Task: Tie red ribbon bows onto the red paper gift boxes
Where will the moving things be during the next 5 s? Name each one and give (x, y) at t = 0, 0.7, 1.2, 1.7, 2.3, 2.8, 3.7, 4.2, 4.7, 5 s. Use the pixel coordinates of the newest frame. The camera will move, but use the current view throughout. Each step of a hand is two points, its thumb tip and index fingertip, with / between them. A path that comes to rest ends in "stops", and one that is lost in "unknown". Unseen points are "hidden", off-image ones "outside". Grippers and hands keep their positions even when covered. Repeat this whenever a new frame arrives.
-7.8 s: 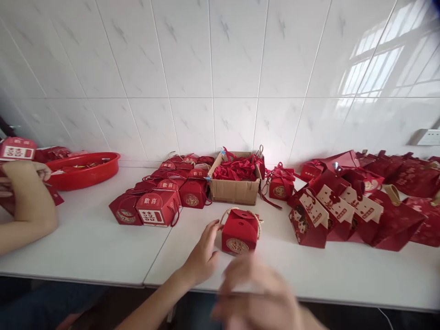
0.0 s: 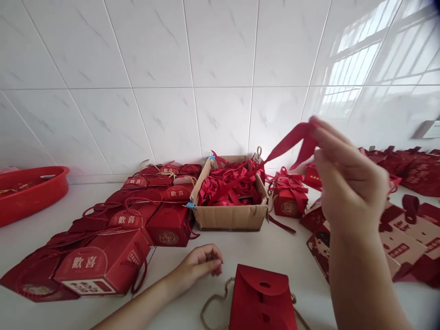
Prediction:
red gift box with gold rope handles: (262, 302) outside (250, 294) stops
red satin ribbon: (292, 139) (326, 168) (328, 177) (331, 191) (291, 201) (256, 198) (239, 182) (246, 182) (213, 199) (271, 300)
left hand: (225, 261)/(222, 265) outside (248, 315)/(248, 250) (243, 218)/(241, 189) (286, 246)/(289, 217) (204, 192)/(238, 222) (157, 167)/(150, 153) (155, 181)/(156, 188) (180, 191)/(224, 205) (258, 279)/outside
right hand: (318, 154)/(314, 128) (370, 152)/(379, 153) unknown

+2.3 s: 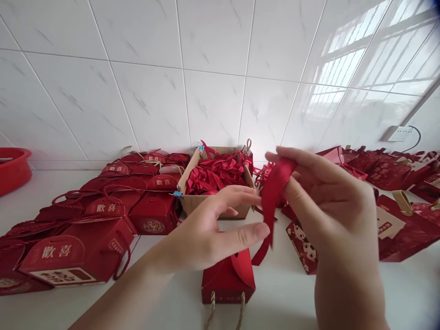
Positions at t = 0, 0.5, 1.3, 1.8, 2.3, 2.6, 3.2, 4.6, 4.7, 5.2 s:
red satin ribbon: (274, 188) (241, 185) (226, 169) (232, 171) (199, 186) (250, 274) (290, 251) (288, 279) (288, 277) (286, 272)
left hand: (267, 229)/(271, 203) (189, 177)/(223, 206) (138, 151)/(128, 133) (134, 165)/(135, 170) (163, 175)/(209, 189) (239, 257)/(252, 307) (223, 254)/(213, 269) (238, 252)/(229, 259) (238, 253)/(227, 263) (240, 261)/(237, 263)
right hand: (284, 178)/(277, 150) (260, 191)/(260, 194) (275, 185)/(282, 204) (276, 178)/(268, 179) (265, 179)/(249, 173) (247, 192)/(198, 213) (289, 176)/(281, 181) (265, 248)/(270, 263) (266, 252)/(272, 264) (265, 244)/(281, 241)

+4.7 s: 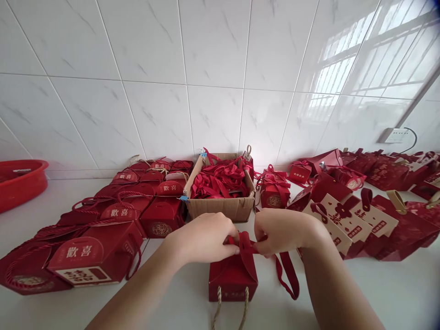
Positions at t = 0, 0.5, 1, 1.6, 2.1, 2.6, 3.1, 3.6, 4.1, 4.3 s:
red gift box with gold rope handles: (233, 270) (233, 271) (233, 271) (233, 271) (233, 272) (233, 270) (227, 256) stops
red satin ribbon: (286, 270) (284, 265) (283, 263) (283, 265) (263, 263) (308, 200) (256, 246) stops
left hand: (240, 249)/(231, 259) (242, 256)/(240, 259) (244, 246)/(240, 257) (243, 249)/(238, 252) (242, 212)/(235, 223) (220, 277)/(199, 271) (210, 231)/(196, 250) (212, 230)/(196, 252) (213, 222)/(210, 230) (209, 216)/(204, 224)
right hand: (266, 248)/(272, 259) (265, 241)/(278, 237) (265, 236)/(280, 238) (260, 235)/(265, 245) (250, 236)/(239, 228) (362, 157)/(357, 162) (229, 230)/(238, 239) (224, 229)/(231, 237) (223, 230)/(229, 241) (227, 224)/(233, 236)

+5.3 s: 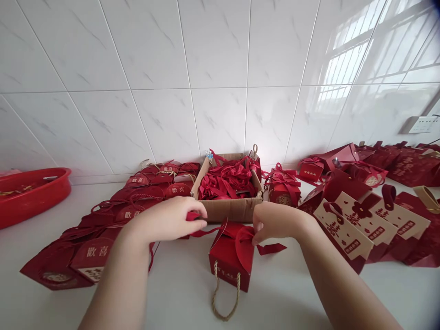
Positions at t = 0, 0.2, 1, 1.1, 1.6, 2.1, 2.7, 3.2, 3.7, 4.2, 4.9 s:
red gift box with gold rope handles: (232, 256) (232, 256) (232, 256) (232, 256) (232, 256) (232, 256) (232, 256) (232, 256) (233, 256) (240, 262) (249, 264)
red satin ribbon: (241, 236) (238, 235) (240, 233) (240, 232) (239, 231) (239, 231) (237, 231) (233, 227) (227, 229) (233, 232) (243, 236)
left hand: (207, 222)/(206, 223) (215, 239)/(213, 238) (209, 236)/(217, 226) (211, 237)/(223, 223) (196, 226)/(190, 227) (209, 196)/(208, 191) (202, 170)/(208, 198) (222, 191)/(225, 184) (223, 190)/(223, 167) (222, 196)/(229, 166) (221, 198)/(220, 155)
right hand: (257, 244)/(268, 243) (260, 239)/(262, 240) (262, 235)/(268, 231) (258, 234)/(279, 228) (272, 217)/(296, 220) (290, 195)/(290, 208) (282, 179)/(270, 191) (271, 179)/(260, 179) (261, 186)/(252, 169) (271, 178)/(270, 169) (288, 171)/(289, 160)

